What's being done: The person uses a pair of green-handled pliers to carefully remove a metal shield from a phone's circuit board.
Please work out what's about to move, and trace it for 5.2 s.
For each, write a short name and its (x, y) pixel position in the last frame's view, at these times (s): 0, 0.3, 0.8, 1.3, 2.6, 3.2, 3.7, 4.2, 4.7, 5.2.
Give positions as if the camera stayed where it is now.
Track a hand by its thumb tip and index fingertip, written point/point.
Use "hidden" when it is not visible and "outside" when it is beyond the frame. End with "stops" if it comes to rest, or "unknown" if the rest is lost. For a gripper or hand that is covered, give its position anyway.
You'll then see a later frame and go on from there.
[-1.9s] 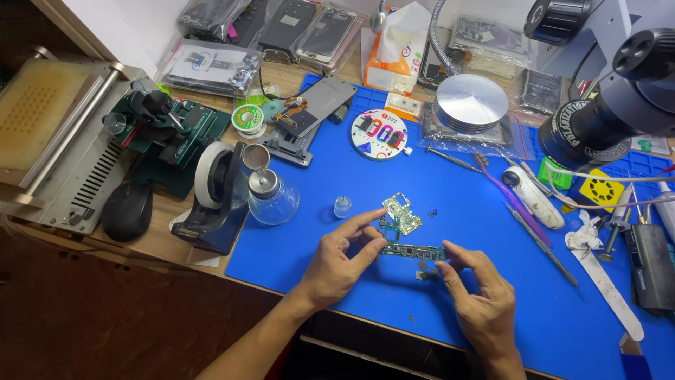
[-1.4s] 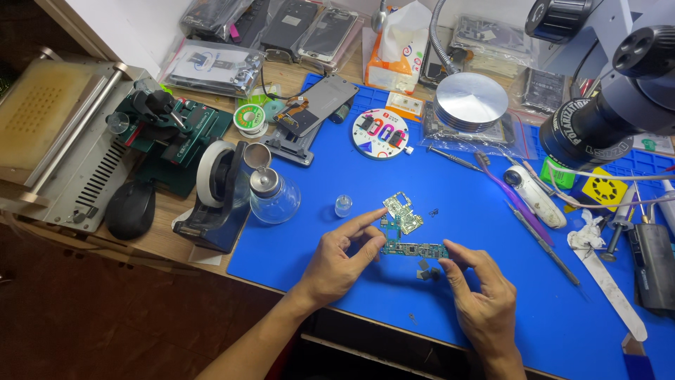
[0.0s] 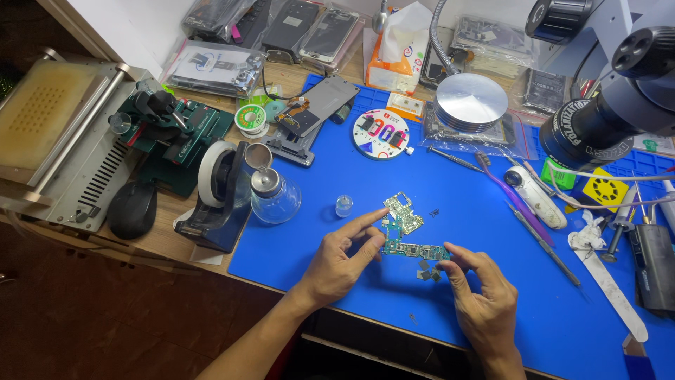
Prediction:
blue-green L-shaped phone circuit board: (410, 250) (408, 247) (410, 248) (419, 227) (422, 221) stops
white desk drawer: hidden hidden hidden hidden (208, 308) (225, 267) (207, 293) (166, 316) (164, 322) (151, 325)
left hand: (382, 240)/(389, 209) (383, 240)/(388, 207) (392, 256)/(388, 211) (381, 246)/(393, 232) (225, 298)/(235, 313) (221, 253)/(226, 245) (120, 306)/(132, 303) (224, 324)/(231, 332) (219, 324)/(221, 335) (201, 326)/(210, 323)
right hand: (444, 266)/(448, 245) (444, 263)/(444, 242) (443, 259)/(444, 244) (444, 249)/(452, 232) (428, 221)/(424, 224) unknown

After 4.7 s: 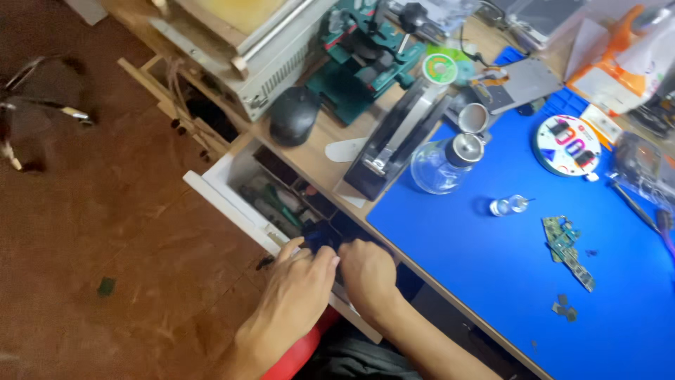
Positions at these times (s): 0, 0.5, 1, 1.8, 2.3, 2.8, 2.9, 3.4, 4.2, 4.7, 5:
blue-green L-shaped phone circuit board: (571, 259) (571, 259) (571, 259) (571, 259) (571, 259) (593, 231) (600, 222) (597, 220) (616, 208) (597, 214) (601, 219)
green-handled pliers: hidden (349, 250) (384, 273) (621, 285) (602, 282) outside outside (644, 278) outside (671, 282) (670, 282)
white desk drawer: (287, 234) (287, 234) (288, 217) (382, 231) (413, 233) hidden hidden hidden hidden hidden hidden
left hand: (333, 259)/(328, 270) (328, 256)/(331, 255) (376, 291)/(342, 270) (434, 306)/(442, 273) (585, 281)/(600, 267) (633, 220)/(629, 222) (633, 222)/(625, 211) (635, 207)/(614, 185) (637, 210)/(628, 202) (637, 231)/(628, 211) (640, 234)/(628, 217)
right hand: (361, 264)/(350, 271) (372, 284)/(359, 271) (365, 331)/(398, 243) (604, 295)/(620, 267) (587, 283)/(593, 274) (664, 273)/outside (670, 270)/outside (655, 277)/(650, 254) (669, 286)/outside (655, 271)/outside (653, 269)/outside

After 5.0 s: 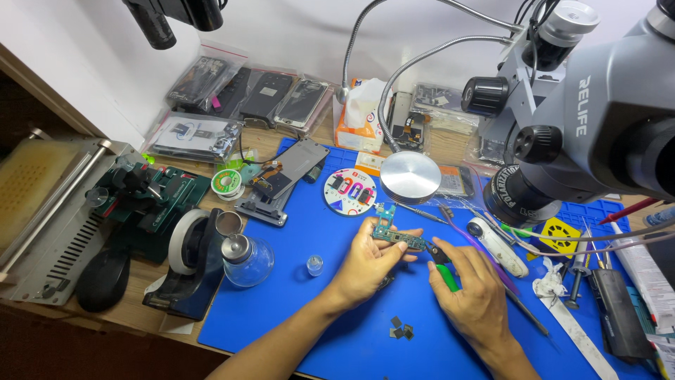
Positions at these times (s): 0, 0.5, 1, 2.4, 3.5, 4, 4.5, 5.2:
blue-green L-shaped phone circuit board: (397, 236) (398, 234) (400, 235) (408, 245) (399, 240) stops
green-handled pliers: (444, 269) (442, 270) (442, 270) (442, 268) (432, 282) (437, 283) (438, 278) (436, 277)
left hand: (407, 243)/(395, 233) (405, 243)/(403, 233) (407, 248)/(410, 230) (415, 260)/(418, 246) (397, 245)/(411, 234) (400, 246)/(409, 242) (402, 248)/(409, 237) (402, 247)/(412, 236)
right hand: (433, 264)/(435, 239) (436, 265)/(435, 242) (439, 264)/(435, 242) (442, 267)/(437, 244) (427, 285)/(417, 260) (433, 279)/(422, 254) stops

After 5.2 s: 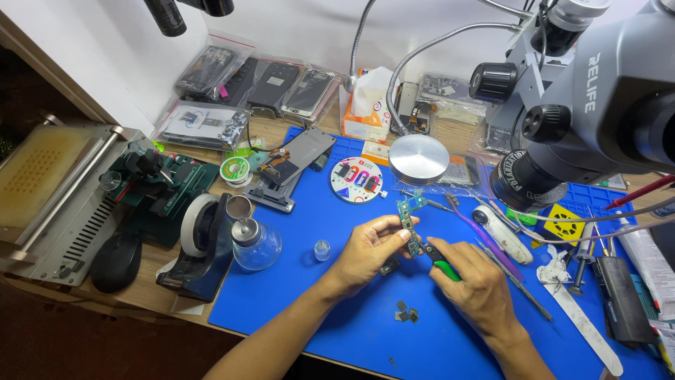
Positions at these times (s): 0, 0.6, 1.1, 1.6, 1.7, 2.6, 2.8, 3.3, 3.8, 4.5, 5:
blue-green L-shaped phone circuit board: (409, 225) (410, 234) (414, 241) (410, 232) (410, 233) (414, 232) (419, 237) (422, 242) (418, 237) (418, 239) (425, 246)
green-handled pliers: (441, 263) (440, 274) (442, 287) (444, 273) (442, 273) (442, 270) (444, 276) (448, 289) (448, 272) (447, 271) (451, 278)
left hand: (409, 233)/(418, 222) (409, 239)/(423, 231) (415, 245)/(428, 240) (408, 237)/(423, 231) (410, 237)/(424, 232) (415, 246)/(430, 232) (417, 252)/(431, 237) (415, 248)/(436, 243) (414, 248)/(432, 236) (414, 250)/(429, 238) (417, 256)/(436, 249)
right hand: (437, 262)/(431, 240) (432, 282)/(420, 259) (431, 288)/(411, 282) (437, 274)/(424, 245) (435, 274)/(424, 246) (434, 276)/(424, 248) (435, 283)/(420, 267) (445, 284)/(423, 288) (433, 277)/(428, 252) (438, 273)/(431, 249) (440, 286)/(432, 267)

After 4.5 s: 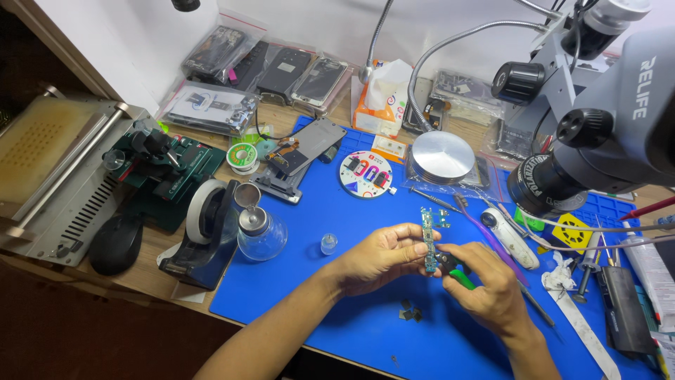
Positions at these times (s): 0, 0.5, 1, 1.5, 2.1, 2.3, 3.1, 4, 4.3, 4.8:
blue-green L-shaped phone circuit board: (429, 239) (436, 245) (431, 240) (430, 240) (439, 244) (439, 242) (431, 238) (437, 245) (439, 248) (433, 243)
left hand: (425, 249)/(440, 238) (428, 255)/(447, 250) (424, 247)/(443, 240) (425, 248)/(442, 240) (427, 256)/(441, 249) (426, 253)/(439, 250) (423, 244)/(441, 244) (427, 254)/(444, 253) (428, 255)/(447, 255) (426, 251)/(442, 249)
right hand: (446, 274)/(441, 249) (446, 286)/(439, 267) (445, 279)/(436, 256) (447, 274)/(444, 249) (444, 279)/(442, 273) (446, 279)/(434, 259) (444, 271)/(439, 244) (442, 280)/(434, 265) (441, 283)/(433, 291) (440, 278)/(437, 252)

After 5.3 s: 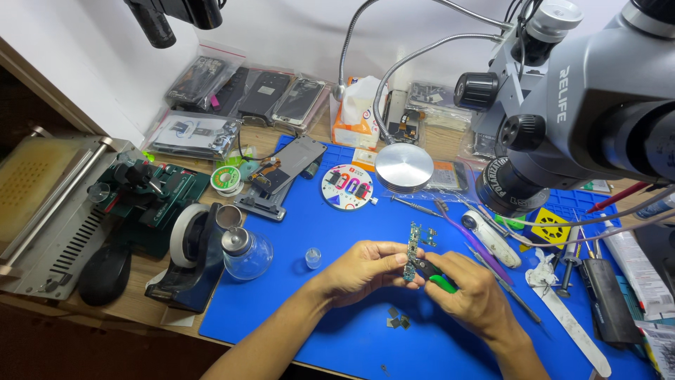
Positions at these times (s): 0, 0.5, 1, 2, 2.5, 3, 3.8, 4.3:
blue-green L-shaped phone circuit board: (412, 250) (414, 255) (410, 246) (413, 275) (405, 278) stops
green-handled pliers: (437, 277) (441, 278) (439, 275) (460, 261) (447, 274) (443, 274) (436, 273) (432, 271)
right hand: (420, 280)/(421, 253) (427, 284)/(419, 260) (429, 272)/(430, 252) (447, 266)/(444, 270) (438, 269)/(432, 245) (439, 271)/(430, 248) (418, 275)/(428, 248) (415, 274)/(422, 248)

